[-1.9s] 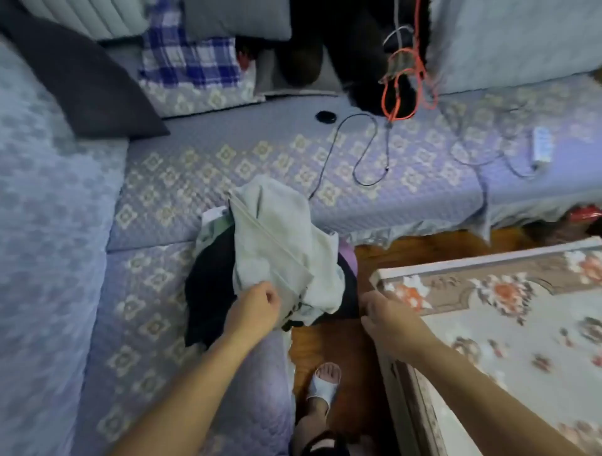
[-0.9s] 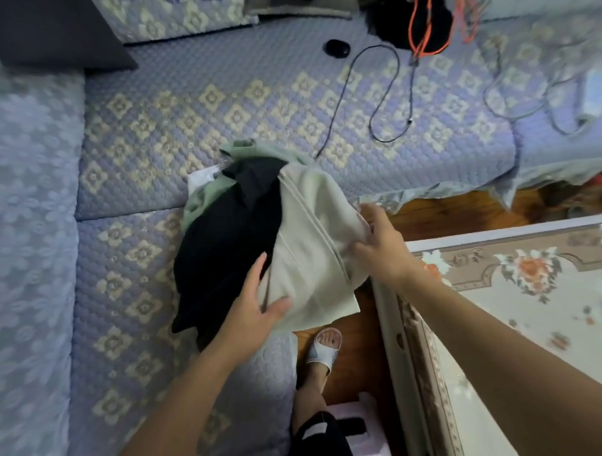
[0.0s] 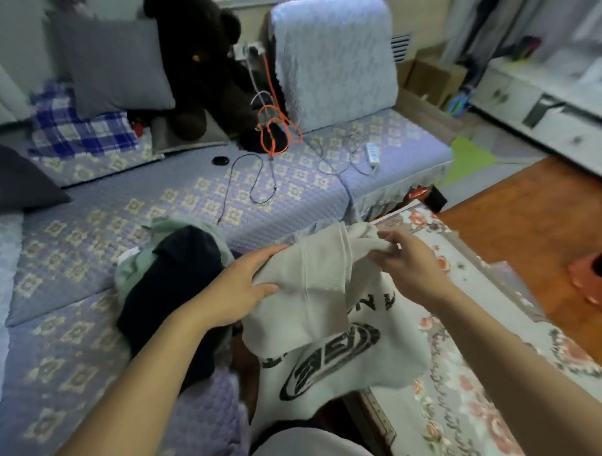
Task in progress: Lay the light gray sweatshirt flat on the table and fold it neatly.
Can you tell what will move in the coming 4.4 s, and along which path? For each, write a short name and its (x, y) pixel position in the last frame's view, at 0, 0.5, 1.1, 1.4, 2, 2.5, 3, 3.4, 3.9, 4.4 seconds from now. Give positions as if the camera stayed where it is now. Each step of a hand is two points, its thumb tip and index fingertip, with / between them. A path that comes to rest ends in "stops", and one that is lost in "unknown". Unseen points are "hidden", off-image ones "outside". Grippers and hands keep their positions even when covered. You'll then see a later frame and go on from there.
light gray hooded sweatshirt: (329, 315) (402, 288) outside outside (560, 403) (576, 444) hidden outside (541, 383) (489, 384)
left hand: (280, 286)/(290, 246) (380, 212)/(392, 187) (572, 271)/outside (588, 424)/(593, 426) (431, 294)/(461, 297) (455, 307)/(453, 298) outside outside (379, 325)/(396, 331) (354, 378)/(350, 371)
right hand: (369, 252)/(375, 238) (531, 238)/(544, 252) outside outside outside outside unknown

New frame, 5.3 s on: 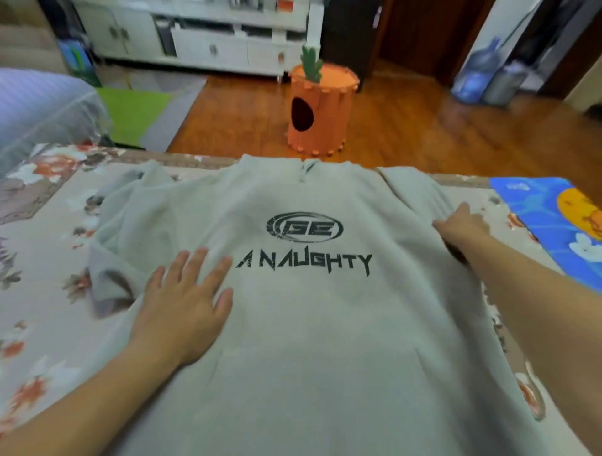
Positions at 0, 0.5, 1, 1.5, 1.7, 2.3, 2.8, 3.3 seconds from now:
light gray hooded sweatshirt: (303, 291) (351, 299) (338, 285) (315, 284) (320, 286) (318, 305) (306, 294) (284, 298)
left hand: (224, 290)/(222, 259) (271, 274)/(259, 268) (397, 264)/(383, 242) (414, 268)/(409, 239) (421, 272)/(415, 243) (189, 289)/(189, 276) (75, 225)/(61, 219) outside
right hand: (439, 221)/(466, 207) (565, 290)/(559, 277) (595, 244)/(584, 251) outside outside (398, 250)/(405, 243) (226, 251)/(236, 224) (231, 250)/(239, 220)

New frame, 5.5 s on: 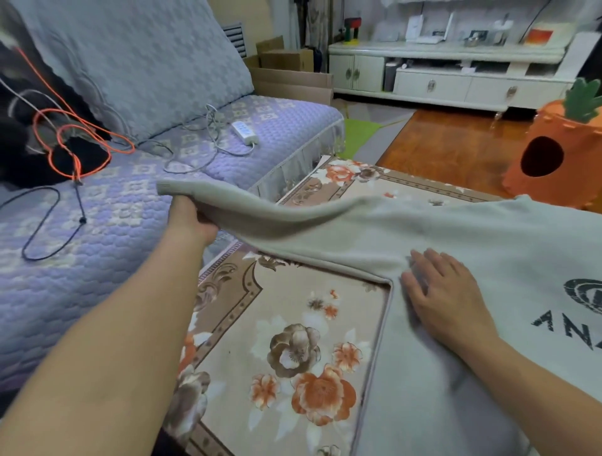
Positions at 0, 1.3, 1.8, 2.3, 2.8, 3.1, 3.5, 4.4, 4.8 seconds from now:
light gray hooded sweatshirt: (546, 338) (563, 374) (563, 374) (563, 374) (563, 374) (563, 374) (554, 378) (568, 367) (553, 369)
left hand: (197, 184)/(209, 183) (422, 281)/(418, 245) (422, 442)/(401, 385) outside/(370, 430) outside (546, 242)/(532, 218) (535, 246)/(519, 222) (519, 243)/(504, 220) (520, 244)/(507, 228)
right hand: (410, 275)/(413, 267) outside outside unknown

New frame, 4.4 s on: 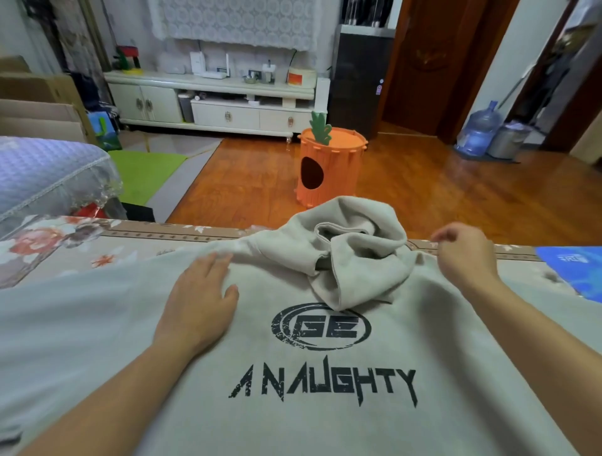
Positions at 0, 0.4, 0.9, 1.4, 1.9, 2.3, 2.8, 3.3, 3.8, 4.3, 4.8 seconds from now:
light gray hooded sweatshirt: (320, 381) (318, 383) (321, 375) (323, 382) (322, 389) (322, 387) (318, 378) (317, 382) (318, 391) stops
left hand: (232, 285)/(228, 258) (234, 285)/(234, 265) (235, 284)/(234, 262) (317, 250)/(286, 194) (224, 186)/(226, 180) (263, 381)/(261, 301) (266, 274)/(258, 277) (241, 241)/(228, 249) (269, 324)/(266, 285) (243, 337)/(257, 283) (284, 341)/(277, 290)
right hand: (449, 247)/(430, 245) (337, 235)/(371, 220) (363, 193)/(355, 184) (340, 168)/(315, 153) (441, 157)/(444, 139) (406, 383)/(378, 324) (379, 255)/(382, 258) (398, 249)/(410, 239) (412, 297)/(434, 240) (432, 268)/(423, 220) (370, 285)/(372, 253)

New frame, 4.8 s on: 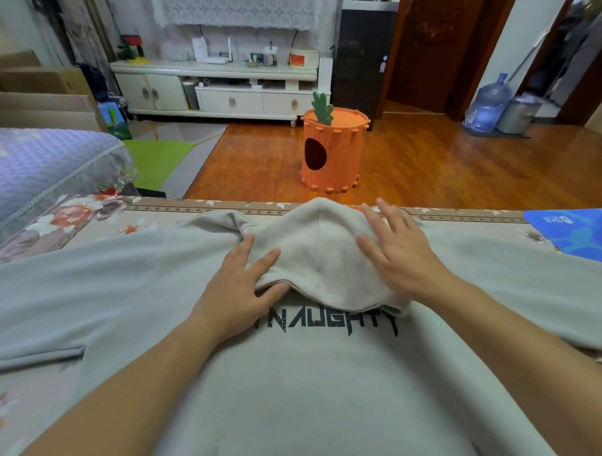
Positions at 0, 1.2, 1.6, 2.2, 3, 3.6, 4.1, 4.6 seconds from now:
light gray hooded sweatshirt: (318, 338) (320, 340) (311, 384) (312, 359) (320, 353) (316, 361) (315, 356) (317, 351)
left hand: (284, 284)/(279, 247) (221, 224)/(235, 216) (197, 317)/(206, 310) (219, 271)/(223, 271) (260, 233)/(266, 253) (237, 248)/(224, 258) (243, 251)/(229, 255) (255, 245)/(235, 226)
right hand: (356, 237)/(361, 213) (399, 243)/(399, 232) (424, 294)/(424, 308) (401, 277)/(398, 274) (377, 275)/(376, 281) (381, 261)/(396, 277) (390, 260)/(399, 251) (395, 244)/(404, 233)

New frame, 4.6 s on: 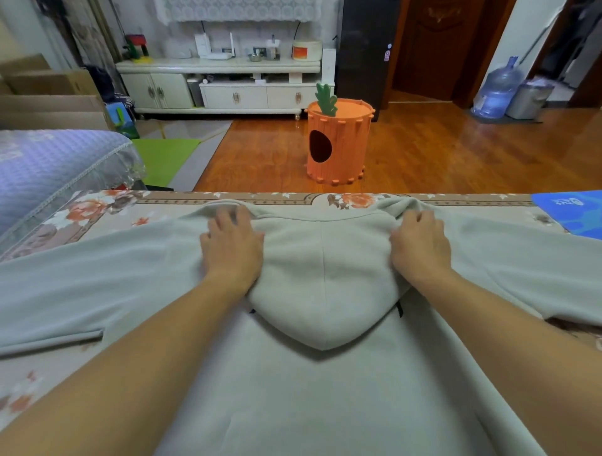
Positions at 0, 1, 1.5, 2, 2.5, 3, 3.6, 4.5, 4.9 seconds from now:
light gray hooded sweatshirt: (325, 334) (323, 334) (322, 335) (323, 335) (318, 334) (312, 339) (329, 368) (351, 369) (317, 353)
left hand: (262, 232)/(241, 215) (294, 232)/(280, 214) (288, 231)/(279, 213) (290, 235)/(280, 215) (238, 239)/(225, 238) (316, 248)/(306, 224) (470, 315)/(455, 279) (273, 216)/(286, 218) (232, 231)/(222, 242)
right hand: (400, 228)/(408, 217) (346, 224)/(351, 206) (409, 198)/(407, 196) (352, 209)/(346, 190) (395, 245)/(397, 233) (359, 220)/(372, 205) outside (406, 231)/(385, 200) (410, 276)/(414, 253)

